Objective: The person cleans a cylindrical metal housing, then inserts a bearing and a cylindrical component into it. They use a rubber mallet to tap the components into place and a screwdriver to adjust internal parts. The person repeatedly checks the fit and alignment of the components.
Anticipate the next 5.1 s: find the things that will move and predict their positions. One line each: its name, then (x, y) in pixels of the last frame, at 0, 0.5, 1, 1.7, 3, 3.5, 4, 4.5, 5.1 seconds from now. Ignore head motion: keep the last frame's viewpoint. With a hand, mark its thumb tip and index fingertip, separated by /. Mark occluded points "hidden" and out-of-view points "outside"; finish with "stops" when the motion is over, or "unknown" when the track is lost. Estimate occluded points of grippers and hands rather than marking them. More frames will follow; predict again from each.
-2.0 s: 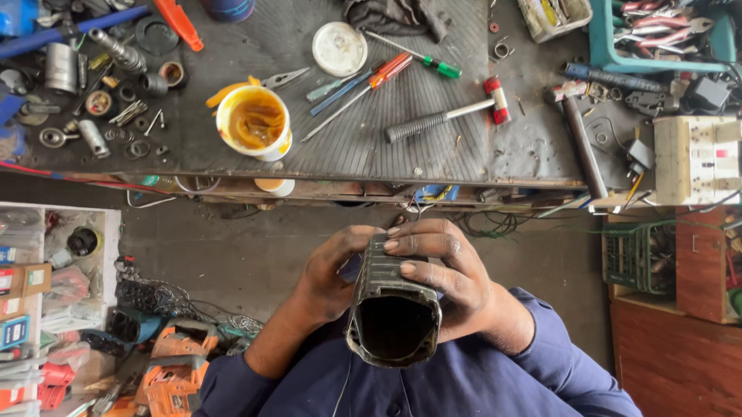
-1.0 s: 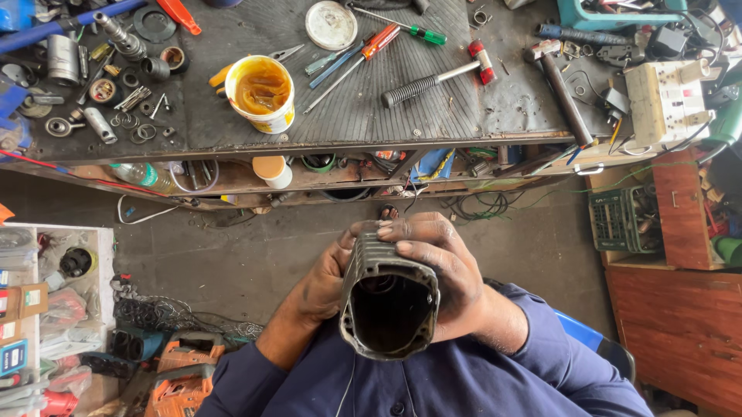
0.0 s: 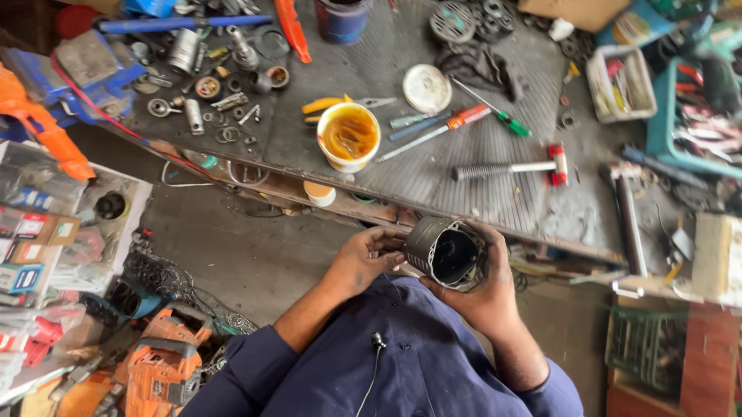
dark ribbed metal housing: (444, 251) (454, 187) (429, 186) (517, 190) (589, 184) (716, 100) (691, 125) (583, 205) (560, 200)
geared steel spindle: (242, 49) (242, 49) (249, 24) hidden hidden (638, 168) (602, 186) (573, 202) (555, 197)
red-tipped mallet: (514, 169) (514, 169) (514, 169) (514, 169) (514, 169) (514, 169) (514, 169) (508, 171) (447, 115)
left hand: (403, 256)/(410, 236) (260, 75)/(255, 71) (267, 35)/(247, 20) (529, 178)/(551, 164) (511, 214)/(512, 195) (615, 157)/(629, 178) (598, 182)/(588, 163) (482, 187)/(483, 165) (466, 186)/(462, 159)
right hand: (424, 280)/(471, 221) (421, 220)/(465, 152) (387, 209)/(450, 153) (473, 215)/(527, 159) (596, 199)/(666, 138) outside/(722, 55) outside (539, 227)/(633, 180) (520, 217)/(613, 186)

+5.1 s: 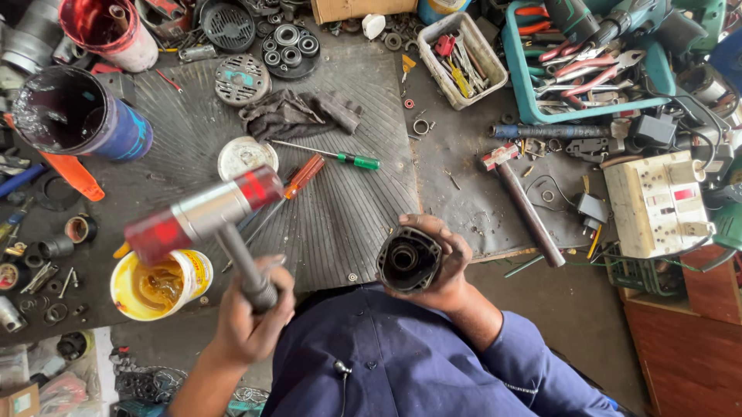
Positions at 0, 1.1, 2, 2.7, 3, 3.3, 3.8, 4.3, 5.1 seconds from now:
dark ribbed metal housing: (408, 259) (419, 237) (418, 248) (421, 260) (426, 230) (456, 204) (447, 195) (421, 206) (399, 250)
geared steel spindle: (402, 257) (417, 232) hidden (418, 252) (415, 236) (424, 232) (435, 227) (427, 215) (417, 199)
red-tipped mallet: (226, 237) (374, 341) (361, 311) (370, 384) (362, 305) (315, 275) (316, 259) (341, 279) (318, 231)
left hand: (291, 296)/(281, 262) (313, 378)/(331, 352) (307, 371)/(323, 340) (309, 395)/(316, 352) (314, 354)/(322, 314) (293, 317)/(285, 287) (307, 315)/(300, 291) (323, 316)/(310, 290) (387, 303)/(372, 271)
right hand: (382, 284)/(447, 234) (399, 239)/(463, 222) (393, 268)/(451, 231) (406, 271)/(461, 241) (400, 267)/(452, 202) (469, 198)/(489, 166) (485, 164)/(445, 163) (452, 173)/(407, 181) (437, 196)/(409, 194)

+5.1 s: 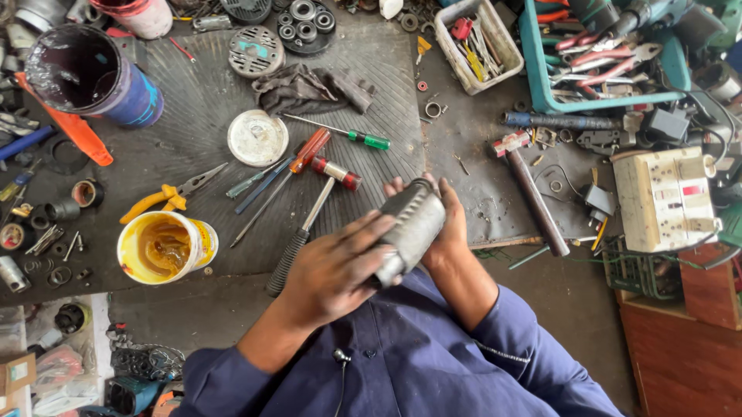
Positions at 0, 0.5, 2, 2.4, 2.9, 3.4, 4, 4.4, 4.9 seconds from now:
dark ribbed metal housing: (406, 229) (363, 221) (357, 218) stops
geared steel spindle: (425, 182) (445, 192) (220, 325) (234, 361) (248, 375) (265, 357) (340, 267) (368, 244) (375, 230)
left hand: (393, 277)/(383, 242) (373, 234)/(362, 196) (201, 344)/(200, 313) (212, 398)/(199, 344) outside/(206, 349) (256, 390)/(219, 337) (331, 305)/(286, 208) (365, 272)/(323, 192) (380, 254)/(336, 177)
right hand: (446, 180)/(418, 176) (464, 179)/(455, 175) (251, 334)/(256, 295) (278, 377)/(284, 335) (292, 385)/(302, 342) (308, 369)/(318, 328) (378, 285)/(365, 253) (397, 273)/(405, 235) (399, 256)/(415, 222)

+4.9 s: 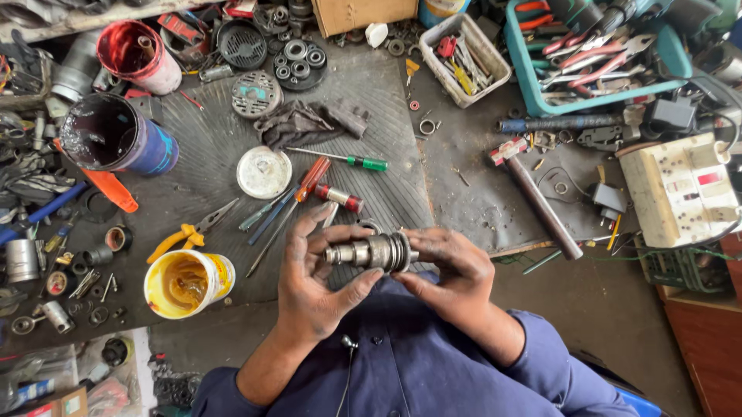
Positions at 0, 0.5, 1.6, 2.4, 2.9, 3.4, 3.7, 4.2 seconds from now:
dark ribbed metal housing: (369, 228) (369, 228) (293, 230) (342, 245) (342, 245) (297, 219) (276, 220) (322, 222)
geared steel spindle: (371, 253) (381, 235) (403, 233) (379, 226) (400, 233) (390, 229) (374, 237) (391, 239)
left hand: (377, 276)/(328, 207) (369, 269)/(345, 182) (242, 221)/(286, 183) (390, 250)/(367, 213) (380, 264)/(367, 199) (296, 228)/(263, 190) (265, 230)/(226, 184) (323, 230)/(277, 181)
right hand: (399, 275)/(410, 241) (413, 248)/(401, 225) (428, 251)/(425, 221) (406, 251)/(414, 221) (420, 250)/(400, 225) (413, 246)/(407, 219) (402, 246)/(393, 224) (390, 246)/(385, 223)

